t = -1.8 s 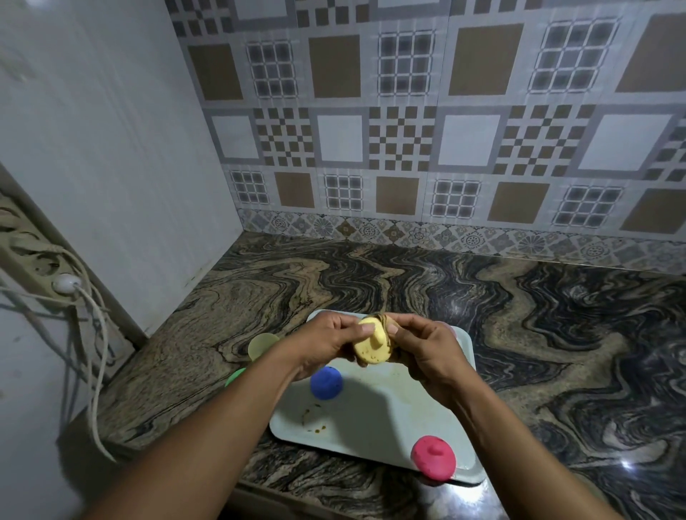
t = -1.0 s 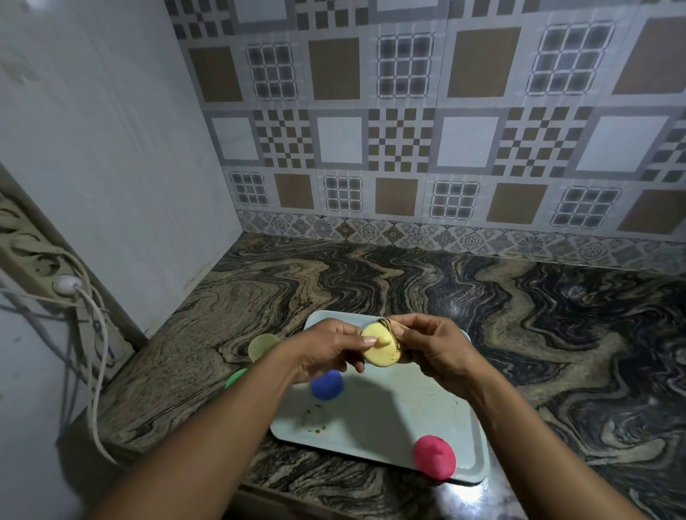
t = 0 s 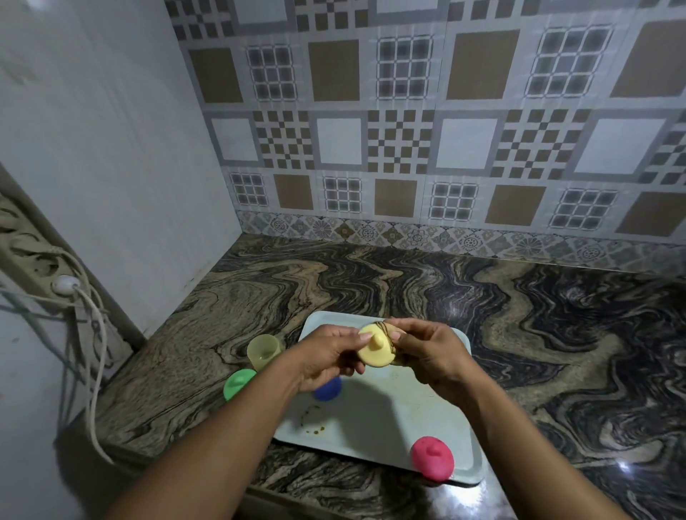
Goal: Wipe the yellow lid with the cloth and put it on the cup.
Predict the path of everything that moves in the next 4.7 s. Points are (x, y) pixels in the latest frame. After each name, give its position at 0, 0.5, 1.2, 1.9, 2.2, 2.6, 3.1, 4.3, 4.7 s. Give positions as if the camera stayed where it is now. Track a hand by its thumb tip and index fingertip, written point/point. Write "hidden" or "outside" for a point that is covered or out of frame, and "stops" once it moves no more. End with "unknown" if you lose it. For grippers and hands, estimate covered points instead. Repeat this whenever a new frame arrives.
yellow lid: (375, 344) (361, 323) (361, 328) (291, 329) (265, 340) (269, 347) (273, 350) (264, 345) (264, 345)
tan cloth: (387, 335) (408, 355) (375, 349) (337, 335) (297, 346) (292, 346) (292, 347) (364, 337) (419, 347)
translucent blue cup: (365, 346) (365, 346) (365, 346) (365, 346) (365, 346) (365, 346) (365, 346) (365, 346) (375, 333)
left hand: (371, 335)/(377, 344) (353, 319)/(359, 325) (356, 325)/(359, 328) (282, 322)/(283, 316) (260, 335)/(258, 329) (264, 340)/(261, 334) (275, 347)/(265, 340) (325, 337)/(328, 312) (369, 346)/(371, 347)
right hand: (391, 331)/(383, 326) (416, 350)/(404, 340) (379, 323)/(365, 326) (347, 324)/(338, 325) (309, 332)/(298, 340) (302, 332)/(293, 340) (303, 335)/(295, 342) (355, 325)/(360, 322) (426, 348)/(418, 341)

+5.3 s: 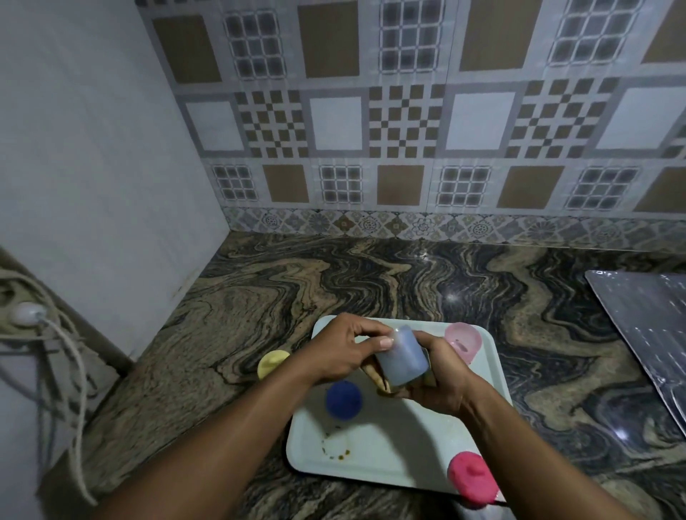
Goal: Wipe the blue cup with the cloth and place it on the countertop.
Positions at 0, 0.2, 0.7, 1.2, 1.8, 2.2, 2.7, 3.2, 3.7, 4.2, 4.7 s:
tan cloth: (382, 381) (395, 383) (388, 379) (390, 357) (393, 326) (396, 305) (400, 299) (402, 319) (349, 322) (384, 364) (358, 310)
translucent blue cup: (402, 356) (397, 354) (395, 351) (394, 345) (369, 323) (371, 327) (377, 319) (355, 323) (332, 331) (363, 341) (329, 320)
left hand: (388, 338)/(396, 335) (388, 338)/(386, 338) (388, 334)/(388, 333) (394, 326)/(390, 310) (369, 334)/(370, 310) (376, 322)/(375, 306) (382, 319)/(372, 299) (359, 338)/(350, 300) (356, 345)/(354, 299) (363, 349)/(363, 305) (349, 339)/(342, 305)
right hand: (405, 332)/(379, 345) (405, 333)/(381, 338) (413, 319)/(383, 335) (416, 305)/(401, 327) (404, 309)/(388, 287) (406, 299)/(385, 302) (412, 290)/(389, 308) (420, 304)/(397, 302) (364, 317)/(350, 307) (383, 323)/(353, 348) (366, 307)/(346, 320)

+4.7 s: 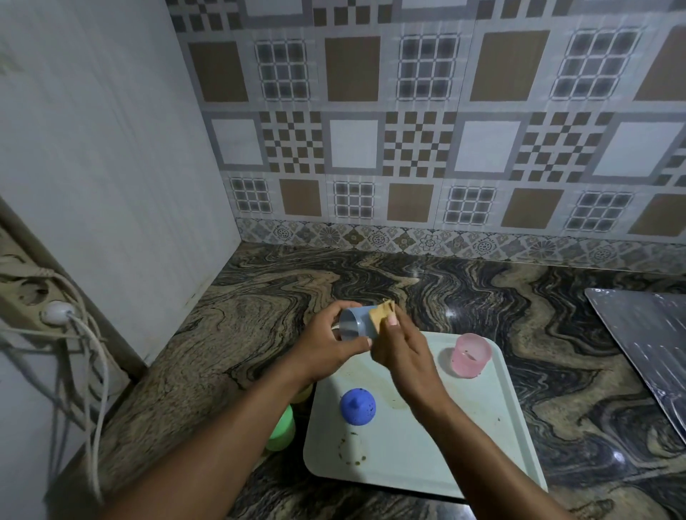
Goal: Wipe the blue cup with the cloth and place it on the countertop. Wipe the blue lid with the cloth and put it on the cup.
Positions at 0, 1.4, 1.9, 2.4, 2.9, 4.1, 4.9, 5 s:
tan cloth: (382, 315) (380, 344) (370, 310) (360, 334) (337, 336) (406, 368) (372, 379) (368, 406)
translucent blue cup: (357, 323) (353, 319) (340, 316) (315, 322) (296, 331) stops
blue lid: (358, 406) (358, 406) (358, 406) (358, 406) (358, 406) (362, 406) (359, 370) (356, 358)
left hand: (372, 343)/(363, 311) (363, 338)/(358, 294) (332, 295)/(351, 321) (330, 328)/(307, 307) (308, 341)/(294, 311) (365, 395)/(346, 388) (356, 360)/(353, 361) (349, 353)/(346, 352)
right hand: (390, 312)/(370, 325) (388, 311)/(365, 317) (372, 305)/(362, 319) (359, 321)/(349, 324) (337, 330)/(332, 332) (411, 369)/(408, 366) (395, 398)/(368, 383) (401, 414)/(362, 401)

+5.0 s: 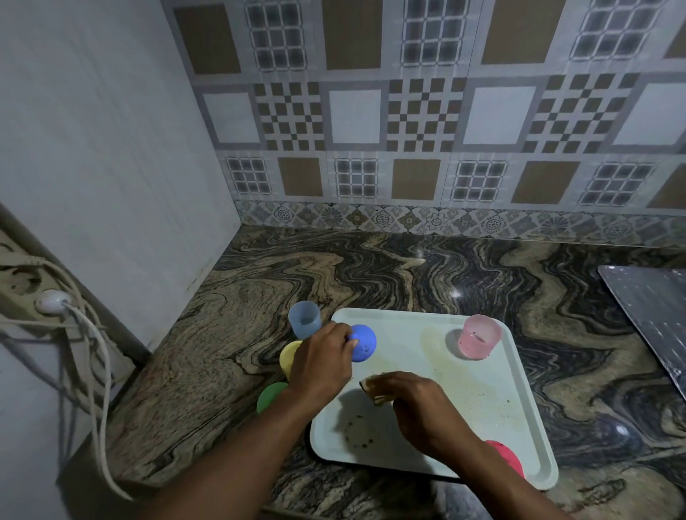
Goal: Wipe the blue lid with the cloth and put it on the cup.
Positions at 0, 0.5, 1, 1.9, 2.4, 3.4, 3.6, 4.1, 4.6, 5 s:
tan cloth: (375, 390) (402, 350) (396, 346) (405, 335) (392, 310) (411, 317) (399, 280) (376, 310) (422, 302) (424, 300)
blue lid: (361, 342) (384, 333) (382, 358) (385, 309) (377, 325) (373, 285) (381, 285) (371, 283) (390, 304) (376, 296)
left hand: (355, 337)/(351, 336) (385, 341)/(376, 343) (383, 332)/(381, 334) (378, 294)/(378, 303) (368, 318)/(372, 319) (366, 282)/(369, 287) (379, 285)/(387, 285) (365, 280)/(377, 283) (379, 300)/(377, 272) (366, 286)/(368, 289)
right hand: (409, 398)/(369, 386) (404, 334)/(390, 334) (396, 331)/(395, 331) (410, 321)/(411, 319) (414, 337)/(394, 317) (424, 333)/(414, 302) (411, 309)/(402, 279) (397, 337)/(370, 319) (410, 299)/(405, 297) (430, 297)/(422, 285)

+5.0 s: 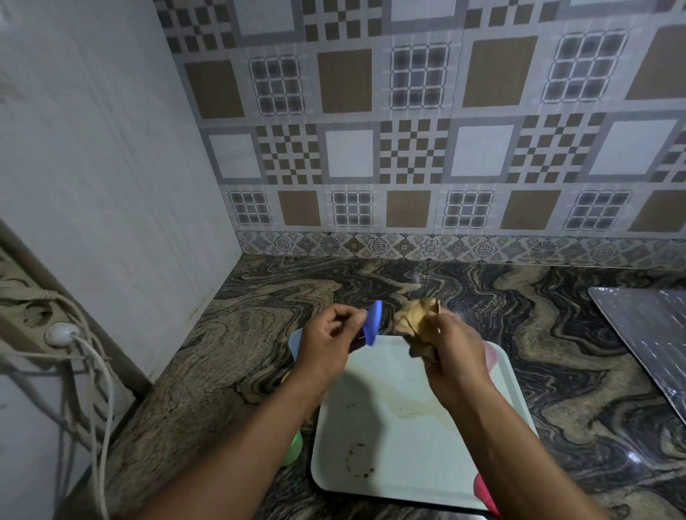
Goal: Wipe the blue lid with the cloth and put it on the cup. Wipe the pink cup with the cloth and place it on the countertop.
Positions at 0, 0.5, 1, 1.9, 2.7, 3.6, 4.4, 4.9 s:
tan cloth: (418, 325) (362, 327) (395, 316) (358, 345) (363, 339) (343, 353) (465, 333) (552, 362)
blue lid: (372, 323) (365, 307) (364, 320) (341, 326) (304, 319) (304, 339) stops
left hand: (363, 312)/(365, 316) (362, 319)/(379, 314) (354, 329)/(362, 323) (326, 314)/(332, 319) (293, 313)/(294, 312) (304, 336)/(301, 333) (410, 335)/(407, 319) (474, 361)/(470, 362)
right hand: (424, 322)/(416, 311) (383, 342)/(356, 314) (413, 324)/(389, 310) (374, 343)/(356, 343) (373, 349)/(375, 338) (351, 363)/(348, 352) (470, 319)/(456, 315) (553, 341)/(546, 345)

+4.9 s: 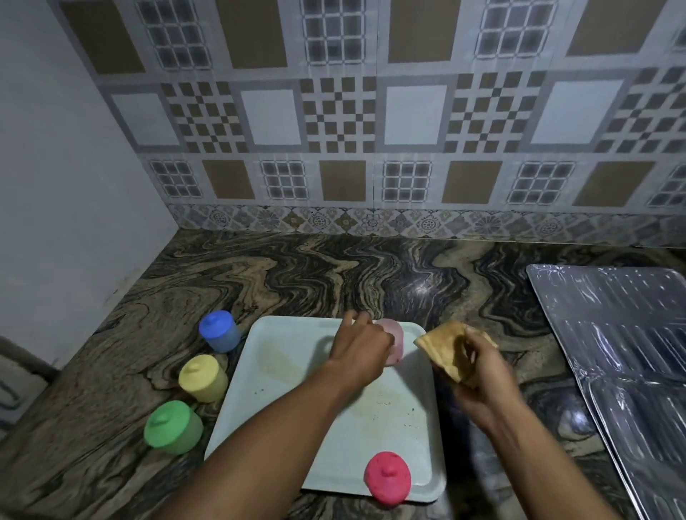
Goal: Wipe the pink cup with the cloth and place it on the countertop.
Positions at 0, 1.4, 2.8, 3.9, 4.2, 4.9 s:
tan cloth: (452, 350) (391, 371) (399, 306) (371, 302) (382, 316) (343, 311)
translucent pink cup: (390, 342) (398, 345) (345, 315) (353, 328) (353, 332) (341, 343)
left hand: (386, 346)/(384, 346) (389, 326)/(387, 333) (324, 302)/(345, 311) (364, 323)/(350, 302) (353, 340)/(345, 306) (315, 303)/(320, 307)
right hand: (456, 328)/(449, 332) (406, 306)/(372, 338) (423, 285)/(390, 285) (381, 302)/(358, 317) (384, 304)/(367, 310) (351, 309)/(338, 326)

